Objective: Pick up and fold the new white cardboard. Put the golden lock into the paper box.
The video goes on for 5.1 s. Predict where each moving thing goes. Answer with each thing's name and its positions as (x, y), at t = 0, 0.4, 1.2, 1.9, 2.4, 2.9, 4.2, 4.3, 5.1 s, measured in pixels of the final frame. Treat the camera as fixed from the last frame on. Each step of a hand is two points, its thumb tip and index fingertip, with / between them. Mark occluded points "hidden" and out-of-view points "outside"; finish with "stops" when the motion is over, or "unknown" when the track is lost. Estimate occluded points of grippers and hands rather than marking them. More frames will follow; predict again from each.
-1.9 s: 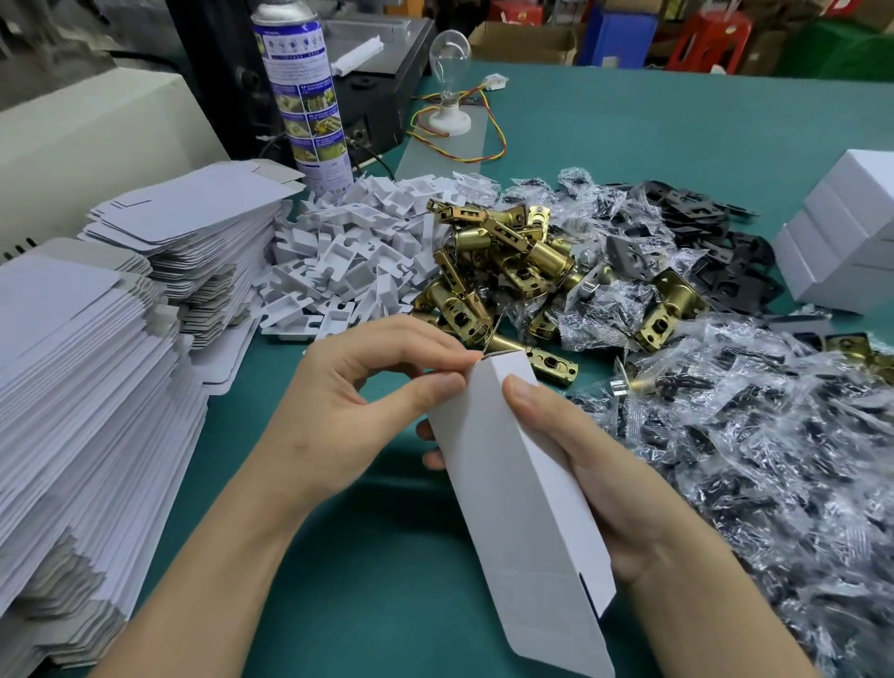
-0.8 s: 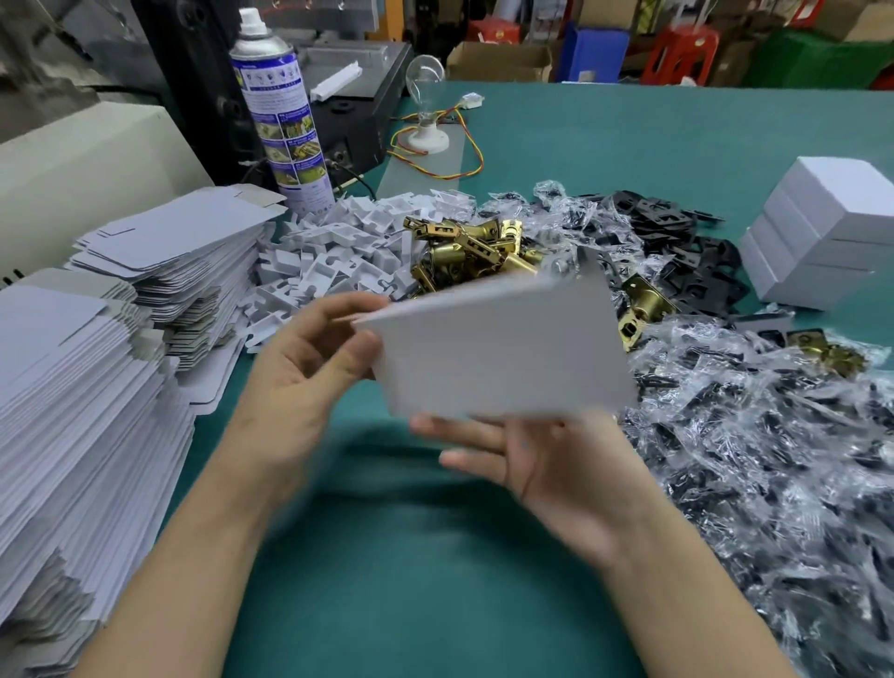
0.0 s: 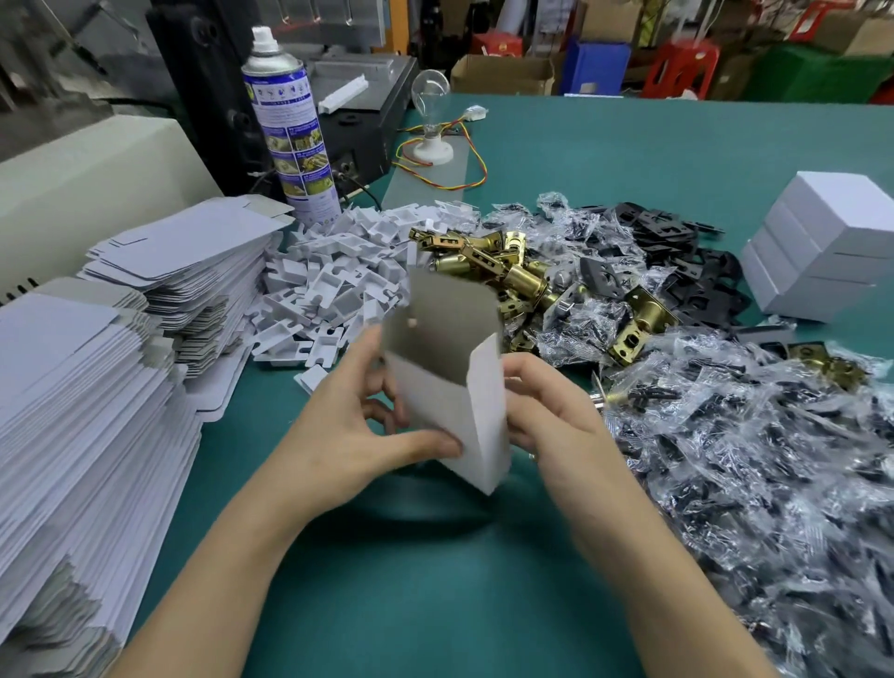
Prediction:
white paper box: (450, 398) (452, 420) (467, 408) (467, 410) (469, 410) (467, 414) stops
golden lock latch: (507, 273) (507, 273) (503, 268) (502, 242) (492, 218) (473, 358) hidden hidden hidden
left hand: (455, 448)/(432, 358) (461, 481)/(463, 410) (477, 466)/(479, 413) (474, 468)/(476, 415) (479, 471)/(477, 417) (479, 470)/(476, 412) (474, 474)/(475, 413) (471, 474)/(476, 412) (344, 385)/(316, 347)
right hand: (491, 397)/(463, 386) (537, 364)/(507, 363) (519, 287)/(517, 265) (504, 221)/(502, 219) (547, 161)/(539, 148) (491, 332)/(482, 312) (464, 432)/(459, 394) (467, 428)/(462, 394) (455, 422)/(489, 404)

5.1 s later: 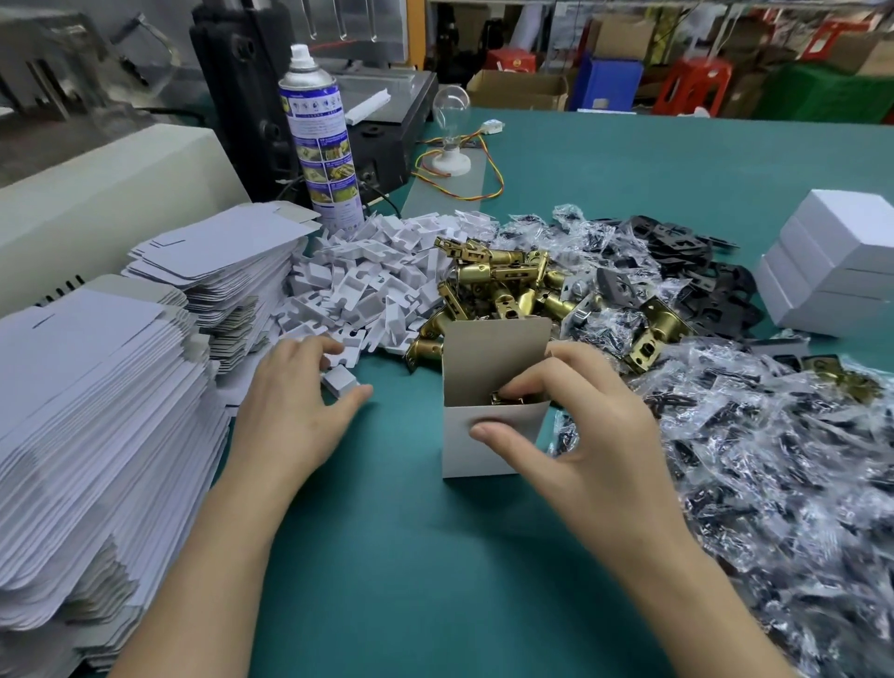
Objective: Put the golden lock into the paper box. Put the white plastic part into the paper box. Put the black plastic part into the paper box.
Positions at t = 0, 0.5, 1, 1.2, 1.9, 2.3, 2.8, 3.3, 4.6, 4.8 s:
white plastic part: (339, 380) (375, 351) (374, 338) (370, 338) (452, 319) (496, 343) (492, 386) hidden hidden hidden
black plastic plate: (616, 288) (616, 288) (616, 288) (616, 288) (616, 288) (616, 288) (616, 288) (616, 288) (613, 259) (594, 243)
left hand: (367, 385)/(341, 348) (384, 357)/(379, 321) (358, 324)/(394, 313) (347, 302)/(395, 308) (505, 323)/(493, 300) (487, 343)/(531, 260) (471, 373)/(490, 369) (512, 441)/(466, 326) (504, 441)/(507, 397) (504, 441)/(510, 396)
right hand: (482, 420)/(513, 405) (485, 438)/(506, 399) (486, 439)/(501, 391) (486, 439)/(499, 392) (488, 433)/(505, 406) (491, 430)/(510, 390) (492, 430)/(510, 374) (497, 428)/(520, 362) (622, 257)/(633, 259) (598, 225)/(608, 220)

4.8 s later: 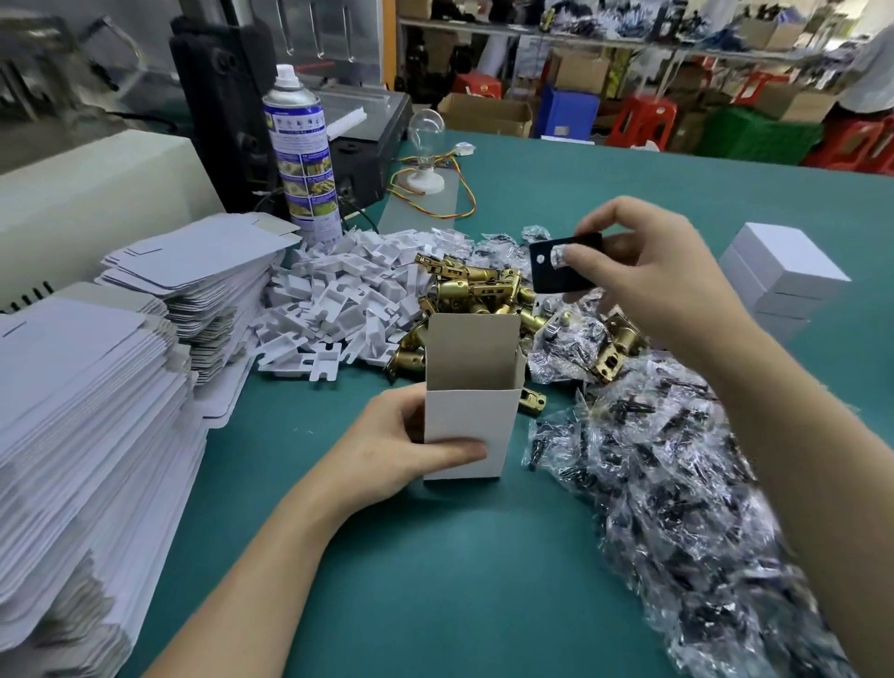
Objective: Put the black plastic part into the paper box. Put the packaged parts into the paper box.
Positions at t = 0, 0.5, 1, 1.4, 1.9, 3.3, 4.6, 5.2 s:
white paper box: (471, 407) (469, 412) (465, 404) (463, 406) (467, 404) (469, 413) (460, 421) (451, 423)
black plastic plate: (564, 264) (473, 340) (449, 350) (436, 360) hidden hidden hidden hidden
small clear bag of screws: hidden hidden hidden hidden hidden (461, 357) (448, 378) hidden
left hand: (483, 447)/(489, 405) (481, 446)/(486, 402) (484, 429)/(479, 379) (483, 433)/(479, 379) (481, 441)/(478, 387) (479, 451)/(476, 401) (481, 452)/(477, 412) (487, 449)/(474, 420)
right hand: (568, 248)/(576, 244) (466, 339)/(454, 315) (447, 343)/(453, 353) (443, 352)/(418, 351) (553, 292)/(564, 296) (466, 322)/(462, 324) (461, 378)/(443, 370) (462, 379)/(437, 379)

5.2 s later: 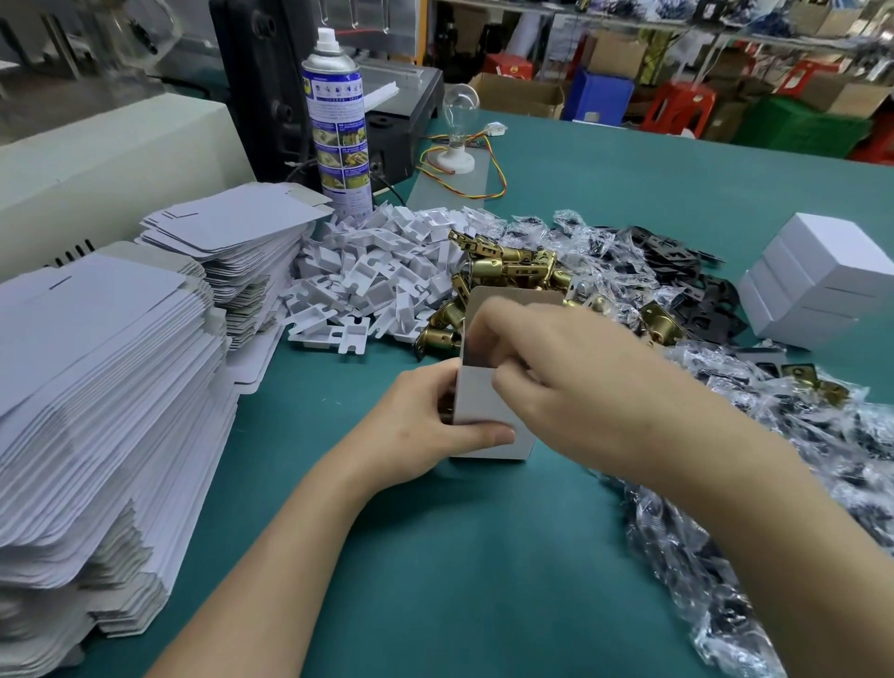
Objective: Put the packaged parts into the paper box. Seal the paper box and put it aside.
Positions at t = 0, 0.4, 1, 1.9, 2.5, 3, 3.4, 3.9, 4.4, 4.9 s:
white paper box: (485, 400) (482, 395) (506, 390) (528, 384) (525, 386) (517, 388) (519, 392) stops
left hand: (520, 428)/(509, 398) (516, 426)/(511, 394) (500, 366)/(472, 314) (493, 355)/(491, 335) (499, 354)/(479, 315) (493, 353)/(487, 342) (488, 345)/(500, 331) (482, 355)/(497, 343) (487, 362)/(491, 350) (488, 365)/(498, 347)
right hand: (504, 354)/(477, 354) (493, 362)/(484, 368) (551, 351)/(537, 343) (561, 334)/(567, 297) (540, 330)/(532, 329) (537, 346)/(527, 338) (536, 344)/(518, 337) (538, 366)/(519, 348) (536, 368)/(520, 351) (529, 374)/(520, 355)

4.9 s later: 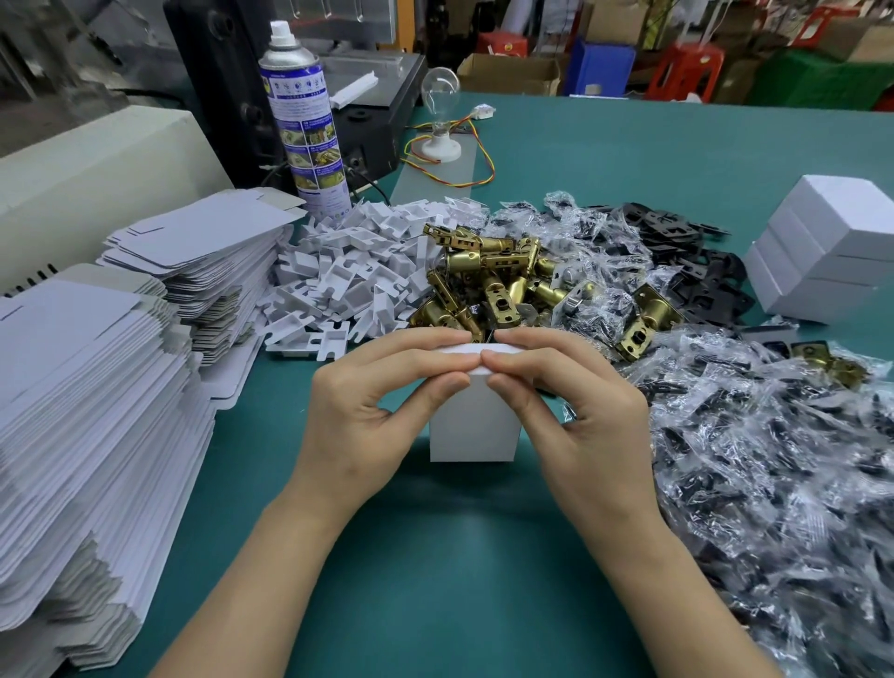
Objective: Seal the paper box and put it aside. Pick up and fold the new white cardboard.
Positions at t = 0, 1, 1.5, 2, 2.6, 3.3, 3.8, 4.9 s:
white paper box: (474, 405) (460, 393) (535, 311) (850, 156) (866, 185) (878, 187) stops
flat white cardboard box blank: (204, 228) (204, 228) (204, 228) (204, 228) (204, 228) (204, 228) (204, 228) (320, 122)
left hand: (457, 369)/(467, 348) (445, 354)/(447, 350) (420, 312)/(478, 350) (457, 347)/(498, 365) (496, 358)/(514, 369) (463, 346)/(486, 360) (338, 243)/(328, 223) (273, 154)/(277, 136)
right hand: (501, 376)/(491, 356) (440, 455)/(509, 350) (508, 369)/(582, 274) (817, 185)/outside (832, 211)/outside (621, 210)/(604, 252) (523, 346)/(541, 413) (560, 336)/(583, 399)

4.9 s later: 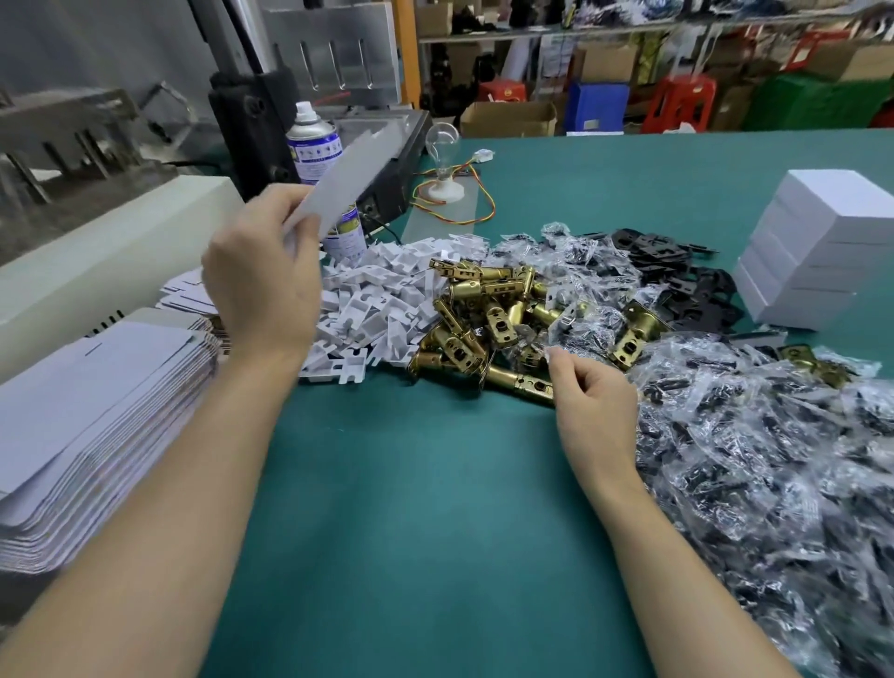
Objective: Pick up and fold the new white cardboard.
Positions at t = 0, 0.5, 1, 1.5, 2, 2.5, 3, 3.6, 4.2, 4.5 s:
flat white cardboard box blank: (339, 185) (466, 329) (468, 377) (456, 417) (472, 445) (483, 403) (472, 397) (486, 408) (474, 412) (481, 429)
left hand: (302, 212)/(305, 197) (454, 343)/(452, 306) (446, 348)/(470, 315) (414, 340)/(440, 347) (424, 340)/(426, 386) (454, 352)/(465, 357) (444, 360)/(456, 349) (469, 372)/(458, 307) (468, 376)/(471, 334) (461, 366)/(464, 347)
right hand: (552, 350)/(575, 405) (555, 342)/(536, 349) (456, 410)/(479, 340) (444, 430)/(434, 386) (462, 411)/(433, 403) (499, 378)/(467, 373) (496, 386)/(474, 379) (533, 353)/(541, 305) (522, 364)/(499, 329) (521, 363)/(520, 361)

